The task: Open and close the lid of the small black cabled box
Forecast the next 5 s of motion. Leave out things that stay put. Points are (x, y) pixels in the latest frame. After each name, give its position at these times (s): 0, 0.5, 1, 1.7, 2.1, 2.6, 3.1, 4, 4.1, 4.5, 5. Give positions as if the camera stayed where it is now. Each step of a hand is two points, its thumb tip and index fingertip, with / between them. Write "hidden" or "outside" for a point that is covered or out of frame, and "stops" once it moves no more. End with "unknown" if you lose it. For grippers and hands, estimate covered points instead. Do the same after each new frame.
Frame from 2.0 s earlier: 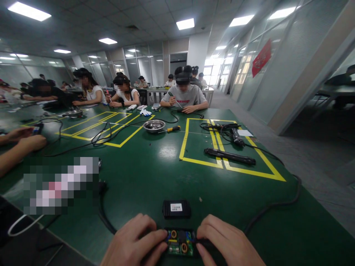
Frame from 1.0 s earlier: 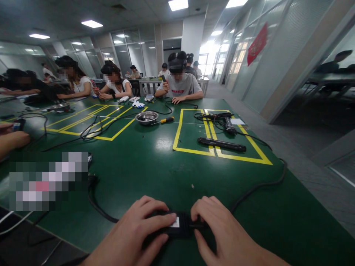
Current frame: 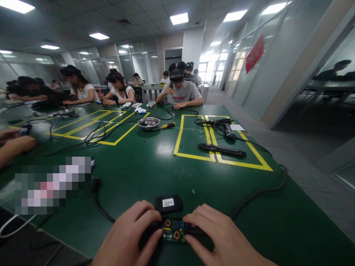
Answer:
black box lid with white label: (169, 203) (169, 203) (169, 203) (174, 230) (173, 231) (173, 231) (173, 228) (170, 209) (170, 209) (170, 209) (174, 229)
black cabled box with circuit board: (173, 230) (173, 231) (175, 231) (176, 239) (175, 239) (175, 239) (177, 238) (173, 234) (173, 234) (175, 233) (175, 240)
left hand: (157, 226)/(164, 225) (158, 230)/(165, 230) (158, 220)/(169, 224) (164, 239)/(187, 226) (167, 241)/(187, 226) (170, 239)/(185, 225) (168, 237)/(181, 226) (155, 235)/(165, 236) (152, 233)/(164, 234) (156, 216)/(173, 217) (161, 234)/(182, 223)
right hand: (192, 235)/(181, 227) (192, 237)/(180, 224) (195, 225)/(193, 236) (200, 246)/(184, 218) (191, 244)/(180, 228) (192, 245)/(180, 228) (193, 246)/(184, 225) (193, 235)/(186, 234) (194, 234)/(187, 234) (196, 228)/(191, 236) (200, 246)/(184, 219)

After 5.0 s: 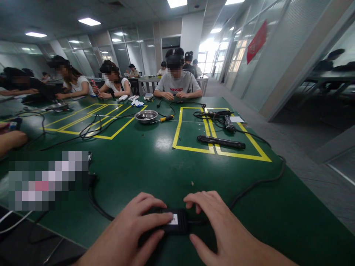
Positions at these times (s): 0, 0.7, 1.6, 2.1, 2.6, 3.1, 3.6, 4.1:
black box lid with white label: (172, 220) (172, 221) (169, 198) (169, 198) (165, 190) (173, 216) (169, 204) (169, 196)
black cabled box with circuit board: (174, 230) (174, 229) (172, 226) (171, 224) (172, 219) (173, 223) (173, 223) (172, 217)
left hand: (160, 225)/(181, 214) (161, 231)/(179, 219) (153, 228)/(164, 224) (150, 220)/(155, 233) (156, 197)/(166, 190) (160, 224)/(180, 212) (158, 212)/(166, 199) (153, 209)/(163, 205)
right hand: (198, 234)/(183, 210) (188, 236)/(179, 218) (190, 232)/(180, 220) (194, 220)/(191, 228) (193, 215)/(190, 222) (193, 230)/(181, 207) (190, 227)/(181, 201) (190, 220)/(182, 216)

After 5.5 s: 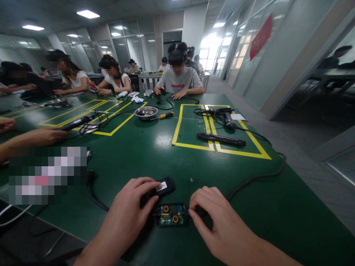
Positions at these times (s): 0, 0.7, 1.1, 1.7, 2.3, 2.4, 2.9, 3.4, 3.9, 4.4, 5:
black box lid with white label: (162, 188) (173, 213) (172, 213) (165, 193) (167, 192) (167, 192) (167, 192) (164, 188) (161, 188) (173, 213) (173, 213)
left hand: (153, 195)/(163, 187) (163, 220)/(181, 210) (162, 219)/(170, 202) (152, 197)/(159, 197) (155, 212)/(162, 215) (154, 211)/(162, 215) (151, 209)/(155, 220) (156, 194)/(164, 184) (153, 193)/(163, 185) (163, 223)/(180, 208) (163, 223)/(181, 208)
right hand: (194, 209)/(191, 215) (192, 226)/(181, 210) (189, 225)/(181, 210) (190, 214)/(186, 216) (190, 213)/(184, 215) (190, 213)/(184, 216) (191, 208)/(191, 220) (196, 211)/(190, 215) (199, 218)/(187, 205) (188, 224)/(179, 211) (186, 222)/(178, 209)

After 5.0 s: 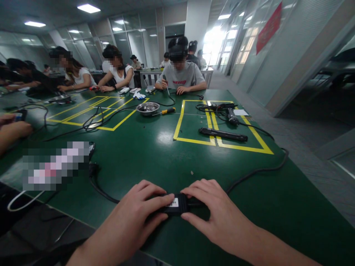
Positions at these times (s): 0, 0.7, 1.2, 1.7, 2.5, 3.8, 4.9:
black box lid with white label: (173, 203) (168, 179) (169, 183) (169, 183) (169, 183) (174, 202) (170, 182)
left hand: (164, 212)/(181, 198) (159, 188)/(163, 185) (155, 204)/(160, 209) (159, 200)/(163, 207) (151, 202)/(160, 211) (164, 208)/(179, 199) (158, 202)/(162, 207)
right hand: (186, 213)/(178, 200) (189, 209)/(182, 194) (188, 207)/(183, 206) (187, 205)/(184, 206) (193, 200)/(191, 210) (189, 211)/(180, 200) (189, 204)/(186, 207)

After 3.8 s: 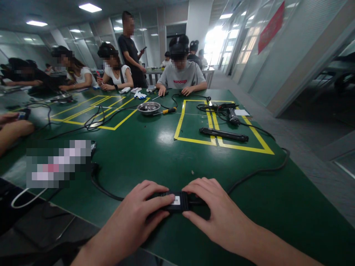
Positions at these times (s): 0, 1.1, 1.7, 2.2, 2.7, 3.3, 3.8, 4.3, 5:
black box lid with white label: (175, 201) (170, 181) stops
left hand: (164, 207)/(180, 198) (158, 201)/(162, 205) (156, 200)/(161, 209) (155, 199)/(158, 207) (156, 197)/(159, 203) (154, 203)/(161, 205) (152, 203)/(161, 206) (152, 200)/(162, 203) (152, 204)/(164, 204)
right hand: (189, 210)/(180, 199) (190, 203)/(186, 206) (194, 201)/(189, 209) (196, 199)/(192, 209) (196, 197)/(194, 208) (199, 201)/(196, 208) (198, 203)/(193, 206) (197, 204)/(192, 207) (198, 207)/(192, 208)

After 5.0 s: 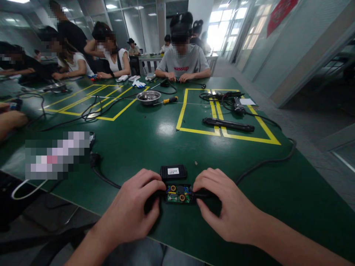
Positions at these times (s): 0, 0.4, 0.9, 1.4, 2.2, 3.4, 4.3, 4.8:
black box lid with white label: (174, 172) (174, 172) (174, 172) (174, 172) (174, 172) (173, 172) (180, 194) (172, 170)
black cabled box with circuit board: (179, 194) (178, 194) (179, 194) (179, 194) (179, 195) (179, 194) (180, 201) (178, 194)
left hand: (155, 195)/(167, 195) (154, 194)/(166, 197) (156, 194)/(167, 197) (157, 195)/(166, 198) (156, 194)/(166, 198) (169, 175)/(179, 171) (172, 200)/(191, 193) (165, 178)/(171, 171)
right hand: (201, 197)/(195, 198) (202, 196)/(193, 197) (202, 196)/(194, 198) (201, 196)/(196, 199) (202, 196)/(194, 198) (201, 197)/(194, 201) (193, 200)/(186, 191) (195, 196)/(191, 190)

